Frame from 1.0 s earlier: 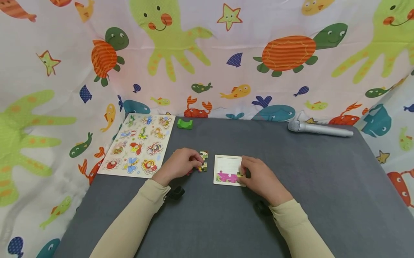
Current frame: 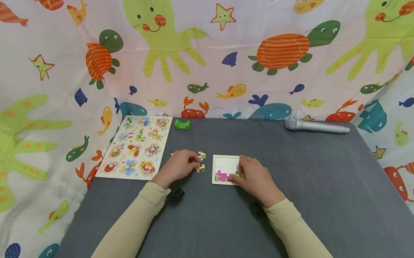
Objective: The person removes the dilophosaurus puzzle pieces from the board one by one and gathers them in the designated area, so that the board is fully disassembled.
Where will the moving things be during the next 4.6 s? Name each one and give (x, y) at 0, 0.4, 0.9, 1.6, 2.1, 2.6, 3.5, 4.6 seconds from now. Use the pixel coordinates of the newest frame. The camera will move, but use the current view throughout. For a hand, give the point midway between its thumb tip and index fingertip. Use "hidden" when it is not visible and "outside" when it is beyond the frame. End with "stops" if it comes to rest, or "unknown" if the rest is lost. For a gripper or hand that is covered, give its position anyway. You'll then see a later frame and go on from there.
left hand: (202, 164) (208, 166) (220, 167) (223, 172) (222, 173) (223, 175) (222, 174) (220, 170)

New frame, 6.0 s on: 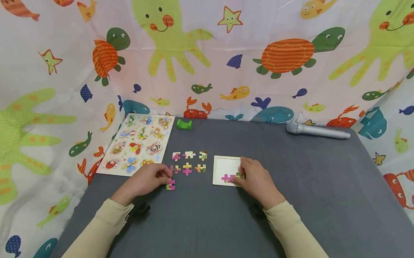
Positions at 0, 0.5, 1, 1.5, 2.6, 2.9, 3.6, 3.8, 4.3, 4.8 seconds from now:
mostly pink jigsaw piece: (228, 178) (228, 178) (232, 179) (233, 179) (233, 179) (233, 179) (218, 178) (202, 177) (186, 183) (187, 185)
left hand: (174, 179) (200, 174) (230, 175) (230, 178) (231, 174) (231, 175) (218, 173) (203, 174) (187, 179) (188, 181)

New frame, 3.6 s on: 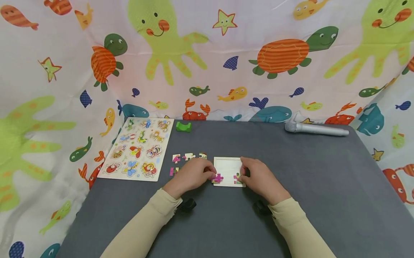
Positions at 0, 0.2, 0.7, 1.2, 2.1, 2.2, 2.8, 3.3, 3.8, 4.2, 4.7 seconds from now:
mostly pink jigsaw piece: (217, 178) (202, 178) (186, 184) stops
left hand: (217, 174) (203, 175) (187, 181) (188, 182) (240, 178) (240, 179) (240, 179) (240, 178) (240, 177) (241, 173) (241, 172)

